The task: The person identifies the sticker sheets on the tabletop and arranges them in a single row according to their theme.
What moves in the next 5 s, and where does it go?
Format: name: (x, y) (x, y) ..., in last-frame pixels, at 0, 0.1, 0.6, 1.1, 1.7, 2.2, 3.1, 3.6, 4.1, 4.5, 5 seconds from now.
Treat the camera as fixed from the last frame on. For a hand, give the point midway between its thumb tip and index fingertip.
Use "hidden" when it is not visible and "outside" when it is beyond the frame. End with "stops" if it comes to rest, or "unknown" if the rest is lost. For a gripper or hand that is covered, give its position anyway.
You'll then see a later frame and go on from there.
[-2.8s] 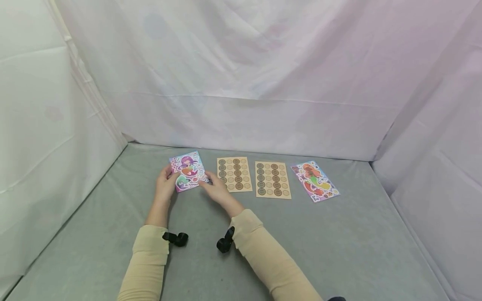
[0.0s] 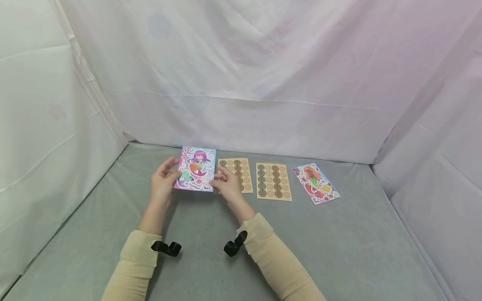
purple-haired mermaid sticker sheet: (196, 168) (196, 168) (196, 170) (194, 175) (188, 182) (186, 190) (181, 203) (179, 209) (177, 214) (176, 218) (174, 222)
left hand: (176, 165) (175, 165) (176, 168) (175, 173) (169, 178) (167, 182) (164, 195) (162, 200) (160, 205) (160, 208) (159, 211)
right hand: (212, 175) (212, 175) (212, 177) (210, 183) (206, 189) (205, 196) (200, 207) (197, 212) (194, 217) (193, 221) (192, 224)

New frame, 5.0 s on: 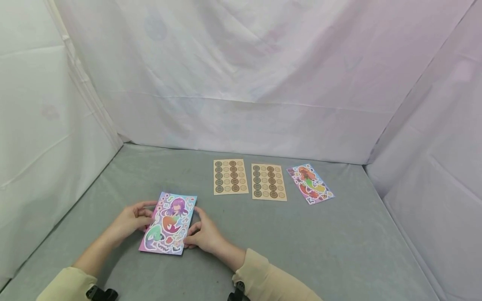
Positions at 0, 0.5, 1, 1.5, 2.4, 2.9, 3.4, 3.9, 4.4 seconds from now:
left hand: (155, 212) (154, 215) (154, 217) (156, 217) (158, 216) (157, 211) (160, 204) (168, 196) (175, 194)
right hand: (187, 225) (187, 225) (187, 225) (187, 226) (187, 224) (188, 221) (192, 216) (200, 209) (213, 199)

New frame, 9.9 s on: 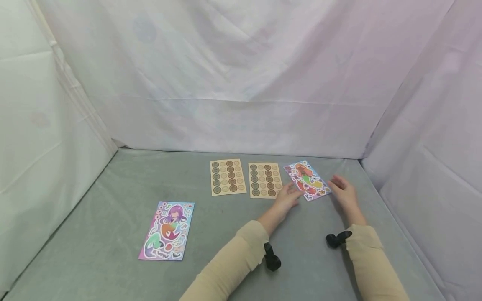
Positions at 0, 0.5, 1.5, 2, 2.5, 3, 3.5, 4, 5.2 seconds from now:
right hand: (335, 179) (333, 180) (332, 181) (334, 183) (336, 187) (335, 190) (337, 191) (337, 189) (332, 186)

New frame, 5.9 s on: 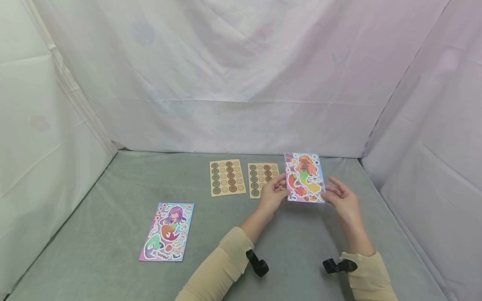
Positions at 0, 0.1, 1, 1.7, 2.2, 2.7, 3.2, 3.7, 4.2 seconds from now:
orange-haired mermaid sticker sheet: (304, 177) (304, 177) (293, 179) (284, 184) (277, 187) (272, 190) (264, 196) (255, 204) (247, 209)
left hand: (290, 184) (289, 184) (277, 184) (266, 186) (259, 189) (253, 192) (245, 195) (237, 202) (229, 208)
right hand: (329, 186) (328, 186) (315, 189) (303, 192) (297, 195) (291, 198) (282, 203) (273, 209) (265, 214)

